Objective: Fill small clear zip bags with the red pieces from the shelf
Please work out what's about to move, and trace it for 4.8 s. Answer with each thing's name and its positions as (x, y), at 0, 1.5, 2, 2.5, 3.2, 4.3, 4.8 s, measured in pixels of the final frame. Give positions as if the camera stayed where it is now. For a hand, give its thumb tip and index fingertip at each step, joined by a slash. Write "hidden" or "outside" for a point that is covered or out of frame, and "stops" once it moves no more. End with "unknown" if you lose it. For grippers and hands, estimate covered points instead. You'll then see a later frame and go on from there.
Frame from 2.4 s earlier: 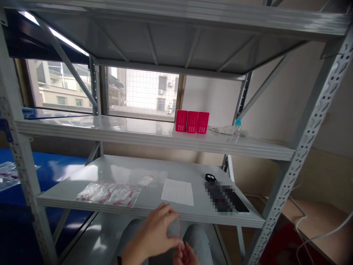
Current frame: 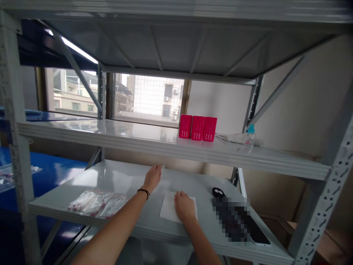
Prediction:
small clear zip bag: (161, 169) (157, 184) stops
small clear zip bag: hidden outside outside outside outside outside (141, 245)
right hand: (177, 195)/(177, 197) outside outside outside outside outside unknown

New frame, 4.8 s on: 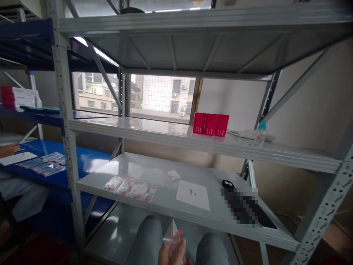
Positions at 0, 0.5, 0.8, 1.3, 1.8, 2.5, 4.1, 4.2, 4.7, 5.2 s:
small clear zip bag: (165, 217) (167, 182) (168, 171) (174, 175) stops
small clear zip bag: hidden hidden hidden (148, 194) (153, 191) outside (176, 236) (175, 240) (174, 245) (176, 254)

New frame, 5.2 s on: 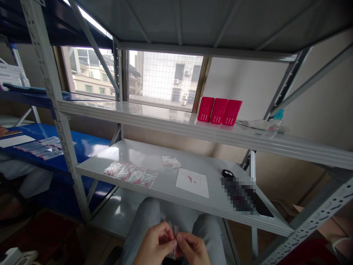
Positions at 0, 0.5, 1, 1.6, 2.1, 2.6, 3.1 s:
small clear zip bag: (175, 236) (172, 233) (175, 229) (176, 230) (173, 227) (172, 233) (173, 230)
left hand: (176, 244)/(172, 243) (176, 237)/(164, 237) (174, 234)/(171, 237) (173, 234)/(177, 235) (168, 237)/(172, 244) (165, 234)/(168, 241) (172, 234)/(174, 243)
right hand: (178, 235)/(171, 242) (178, 233)/(172, 235) (177, 230)/(175, 236) (176, 230)/(172, 234) (175, 230)/(171, 233) (174, 231)/(173, 239) (176, 235)/(170, 237)

